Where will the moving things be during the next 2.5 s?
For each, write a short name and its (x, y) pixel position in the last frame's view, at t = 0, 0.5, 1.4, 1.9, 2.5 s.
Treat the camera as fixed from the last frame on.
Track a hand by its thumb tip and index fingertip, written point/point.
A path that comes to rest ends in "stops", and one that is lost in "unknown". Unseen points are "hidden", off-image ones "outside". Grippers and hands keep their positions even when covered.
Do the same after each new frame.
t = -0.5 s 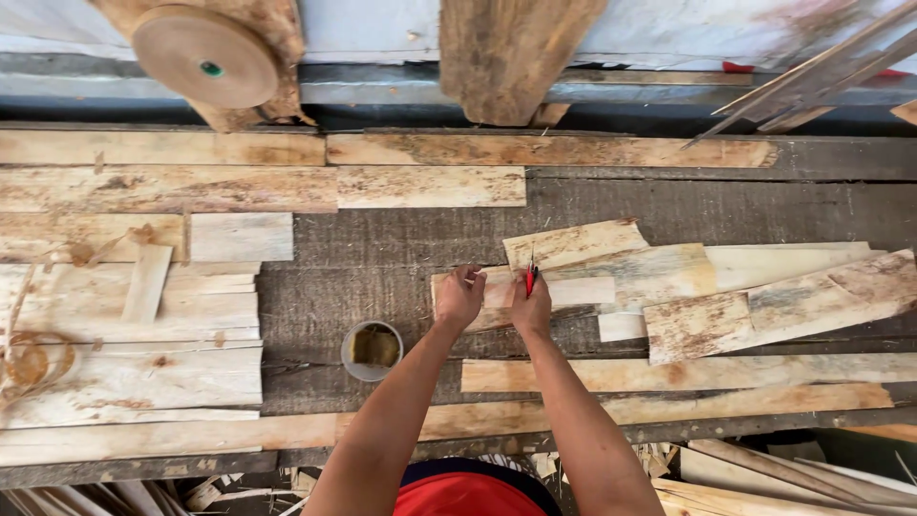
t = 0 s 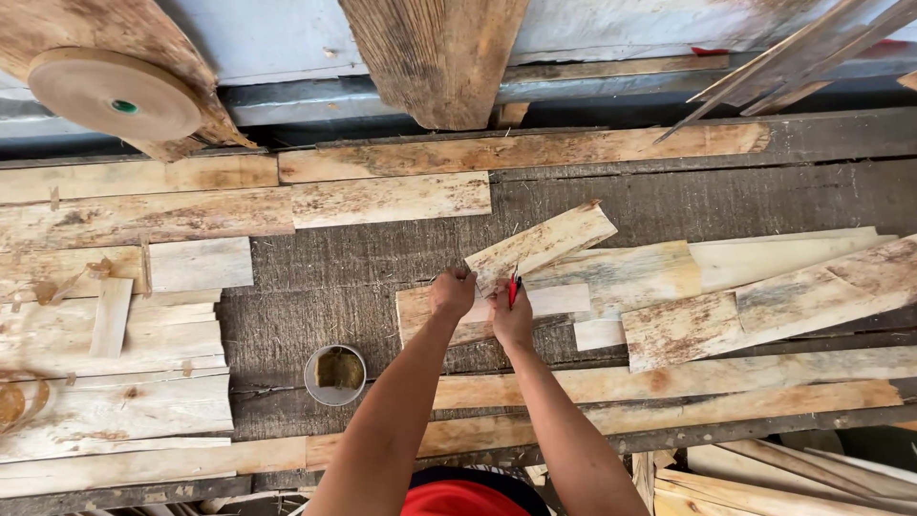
short speckled wood veneer piece: (542, 245) (532, 253) (338, 276) (329, 282) (328, 279)
red utility knife: (513, 290) (516, 287) (372, 299) (348, 287) (331, 274)
left hand: (474, 276)/(465, 278) (468, 266)/(463, 267) (275, 281)/(280, 274) (274, 307)/(267, 293) (279, 309)/(272, 292)
right hand: (503, 288)/(498, 284) (501, 283)/(497, 284) (359, 305)/(368, 303) (342, 300)/(358, 286) (336, 310)/(332, 257)

